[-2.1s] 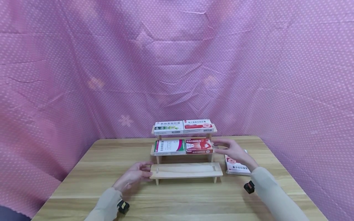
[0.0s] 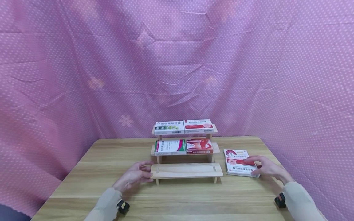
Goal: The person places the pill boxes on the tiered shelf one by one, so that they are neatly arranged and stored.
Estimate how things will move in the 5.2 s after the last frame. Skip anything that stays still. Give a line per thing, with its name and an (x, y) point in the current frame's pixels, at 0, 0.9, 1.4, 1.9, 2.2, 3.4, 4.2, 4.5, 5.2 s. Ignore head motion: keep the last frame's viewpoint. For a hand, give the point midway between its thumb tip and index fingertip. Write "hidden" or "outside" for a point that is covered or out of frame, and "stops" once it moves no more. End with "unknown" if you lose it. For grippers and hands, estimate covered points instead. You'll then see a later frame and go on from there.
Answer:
white pill box with red capsule picture: (242, 168) (239, 171) (240, 165) (235, 168) (228, 168) (204, 168) (188, 169) (183, 170) (174, 171)
right hand: (245, 168) (245, 173) (248, 166) (243, 168) (237, 168) (213, 169) (197, 170) (191, 170) (182, 170)

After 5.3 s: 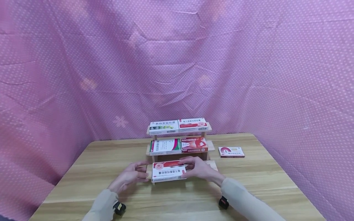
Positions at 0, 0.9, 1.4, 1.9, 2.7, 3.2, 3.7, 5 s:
right hand: (177, 169) (174, 167) (175, 166) (184, 167) (204, 166) (218, 160) (227, 151) (232, 158)

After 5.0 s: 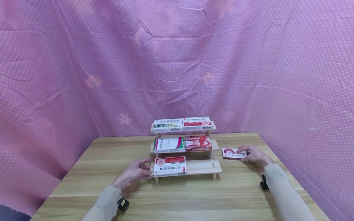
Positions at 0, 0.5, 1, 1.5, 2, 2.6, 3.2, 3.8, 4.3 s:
small white pill box with crimson arcs: (235, 154) (233, 158) (230, 163) (222, 167) (214, 166) (209, 165) (205, 166) (201, 165) hidden
right hand: (235, 158) (236, 161) (235, 165) (227, 168) (219, 168) (213, 167) (208, 167) (204, 166) unknown

